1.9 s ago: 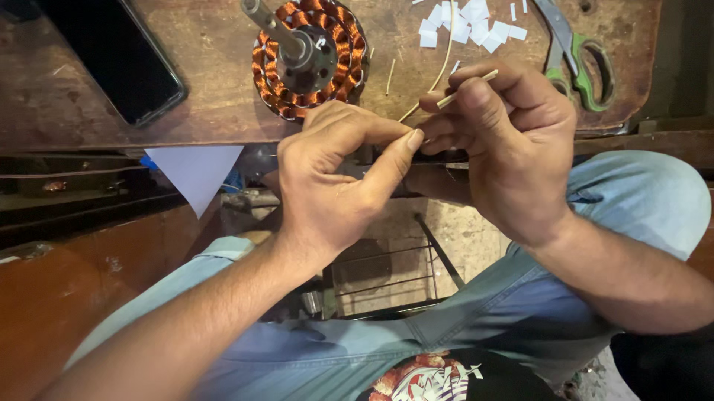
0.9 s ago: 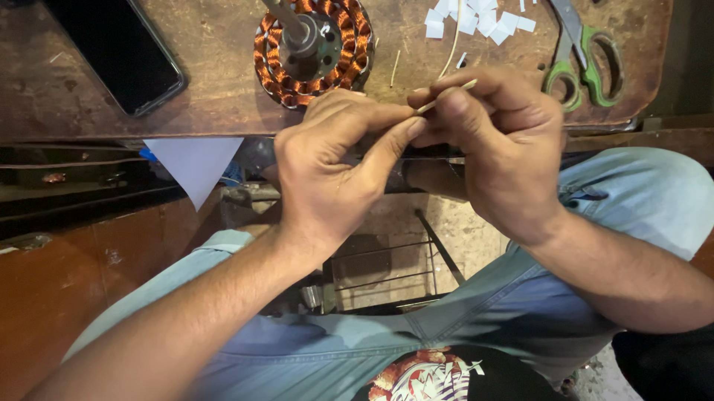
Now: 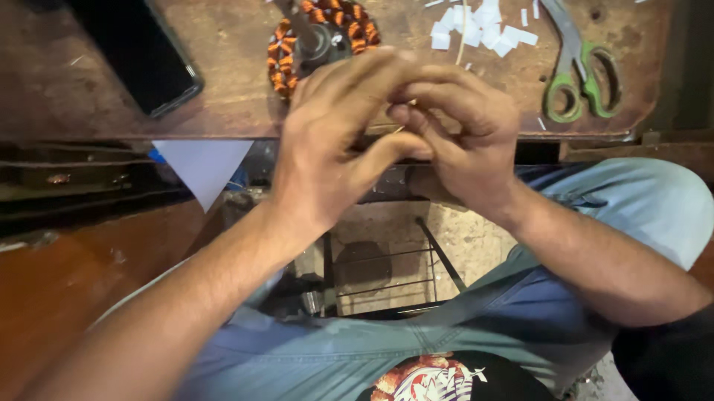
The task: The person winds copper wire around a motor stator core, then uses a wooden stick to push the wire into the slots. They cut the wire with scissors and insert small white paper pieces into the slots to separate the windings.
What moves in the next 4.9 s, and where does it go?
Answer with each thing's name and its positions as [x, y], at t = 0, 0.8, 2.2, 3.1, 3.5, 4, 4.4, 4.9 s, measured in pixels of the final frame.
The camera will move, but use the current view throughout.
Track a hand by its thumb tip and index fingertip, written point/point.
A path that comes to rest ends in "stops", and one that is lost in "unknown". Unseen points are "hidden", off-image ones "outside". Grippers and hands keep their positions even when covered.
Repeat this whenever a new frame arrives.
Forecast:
short cream stick: [408, 115] [360, 64] [487, 17] [465, 34] hidden hidden hidden hidden
left hand: [419, 143]/[395, 63] [326, 6]/[337, 16] [431, 73]/[417, 73] [417, 97]/[388, 50] [419, 94]/[409, 46] unknown
right hand: [397, 113]/[399, 87] [357, 75]/[358, 56] [505, 12]/[483, 18] [463, 34]/[457, 24] [402, 88]/[402, 68] [421, 43]/[404, 43] [411, 55]/[411, 44] [475, 34]/[466, 17]

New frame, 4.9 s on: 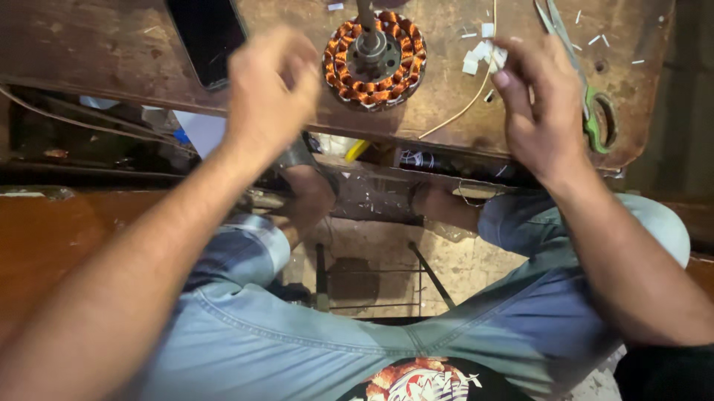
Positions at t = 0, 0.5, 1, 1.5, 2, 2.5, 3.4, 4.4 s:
short cream stick: hidden hidden hidden hidden [534, 78] [547, 74] [534, 77] [503, 94]
short cream stick: [442, 97] [451, 99] [419, 95] [474, 87] [544, 76] [557, 71] [545, 75] [514, 90]
left hand: [314, 65]/[315, 46] [417, 105]/[415, 71] [429, 148]/[429, 134] [467, 106]/[464, 101] [487, 105]/[481, 103] [481, 116]/[477, 111] [480, 120]/[477, 116] [479, 115]/[473, 91]
right hand: [501, 79]/[495, 65] [450, 112]/[451, 101] [422, 105]/[425, 90] [525, 91]/[520, 86] [543, 83]/[526, 81] [553, 81]/[537, 79] [543, 82]/[525, 85] [510, 100]/[495, 93]

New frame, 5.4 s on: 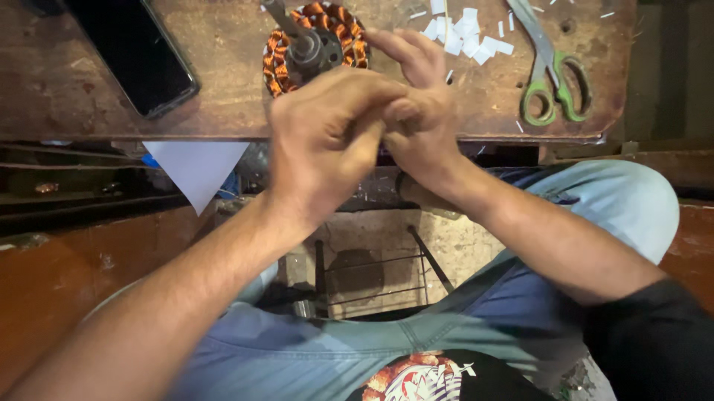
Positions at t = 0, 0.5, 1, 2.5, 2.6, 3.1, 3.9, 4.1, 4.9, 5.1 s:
short cream stick: hidden hidden [355, 87] hidden hidden [368, 80] [368, 70] [372, 70] hidden hidden
long thin cream stick: [446, 31] [439, 42] [432, 40] stops
small white paper piece: hidden [412, 62] [404, 58] [404, 58] [404, 58] [404, 58] [404, 58] [404, 58] [360, 138] [365, 137]
left hand: [393, 100]/[402, 81] [462, 250]/[418, 242] [370, 136]/[367, 131] [338, 88]/[344, 94] [335, 86]/[343, 93] [347, 103]/[306, 57] [356, 113]/[321, 23] [354, 114]/[321, 22] [339, 135]/[320, 130] [362, 132]/[359, 136]
right hand: [367, 103]/[365, 83] [383, 121]/[395, 80] [412, 117]/[397, 104] [358, 98]/[356, 86] [359, 95]/[360, 84] [362, 86]/[361, 74] [377, 87]/[378, 77] [386, 97]/[368, 76] [382, 140]/[373, 128] [378, 147]/[367, 122]

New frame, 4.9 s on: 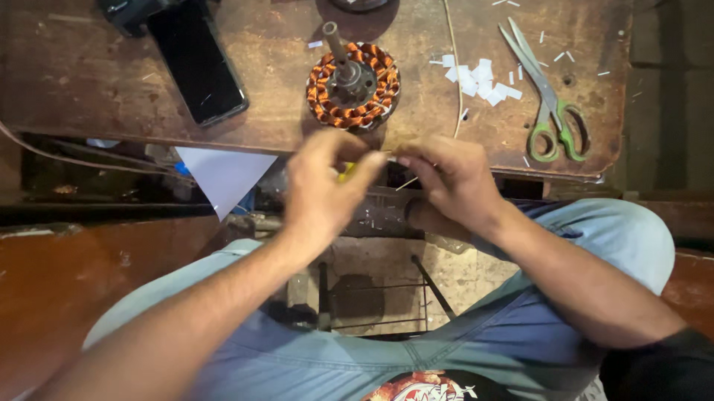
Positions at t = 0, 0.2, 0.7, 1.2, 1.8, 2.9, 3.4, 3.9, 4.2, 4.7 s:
small white paper piece: [392, 158] [397, 156] [390, 124] [382, 91] [394, 104] hidden hidden hidden hidden hidden
left hand: [372, 154]/[355, 148] [393, 153]/[389, 158] [405, 93]/[387, 80] [380, 78]/[383, 94] [373, 153]/[351, 52] [374, 149]/[362, 58] [362, 152]/[367, 61] [366, 156]/[367, 61] [362, 156]/[367, 63] [357, 154]/[370, 63]
right hand: [408, 163]/[402, 151] [407, 167]/[400, 144] [429, 116]/[433, 111] [388, 96]/[389, 86] [405, 104]/[406, 98] [413, 134]/[390, 103] [397, 120]/[393, 106] [398, 122]/[395, 108] [404, 134]/[404, 122] [403, 142]/[398, 129]

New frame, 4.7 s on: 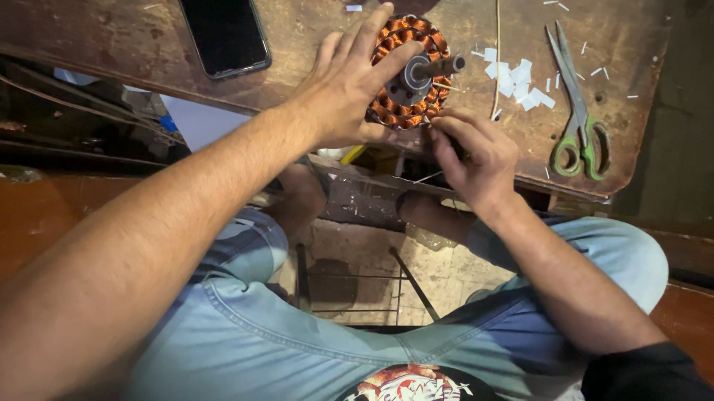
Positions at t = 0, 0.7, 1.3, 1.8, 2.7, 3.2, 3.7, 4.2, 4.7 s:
copper-wound motor stator: [406, 72] [417, 74] [429, 68] [429, 68] [429, 68] [429, 68] [416, 77] [413, 74] [429, 71]
small white paper piece: hidden hidden [484, 168] [459, 167] [444, 121] [435, 115] hidden hidden hidden
left hand: [383, 140]/[419, 44] [373, 126]/[422, 49] [483, 170]/[477, 148] [459, 174]/[456, 177] [434, 102]/[419, 109] [466, 225]/[484, 196] [382, 126]/[427, 44] [382, 123]/[426, 42] [400, 125]/[440, 19]
right hand: [439, 133]/[439, 119] [530, 123]/[547, 96] [500, 176]/[497, 164] [463, 193]/[475, 166] [446, 132]/[453, 121] [443, 125]/[442, 114] [440, 125]/[444, 117] [440, 152]/[439, 113] [501, 153]/[534, 116]

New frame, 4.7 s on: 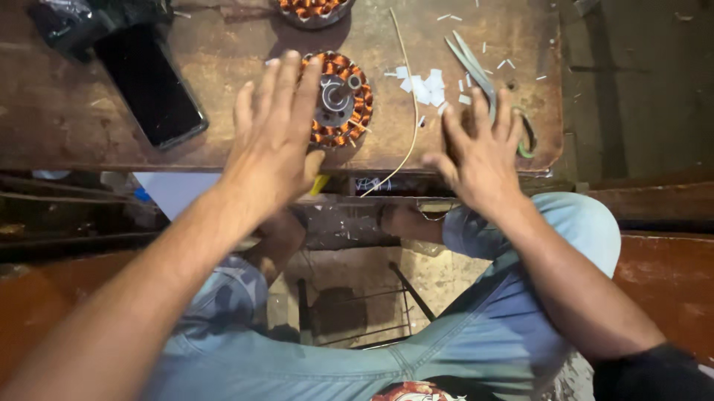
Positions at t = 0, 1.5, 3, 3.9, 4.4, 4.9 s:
small white paper piece: [437, 99] [414, 163] [340, 126] hidden hidden hidden
left hand: [320, 153]/[314, 59] [374, 154]/[362, 133] [297, 101]/[281, 71] [298, 104]/[285, 75] [295, 102]/[278, 70] [292, 106]/[279, 73]
right hand: [431, 151]/[448, 112] [420, 159]/[420, 153] [355, 129]/[358, 123] [353, 139]/[346, 124] [373, 161]/[339, 123] [361, 158]/[344, 120]

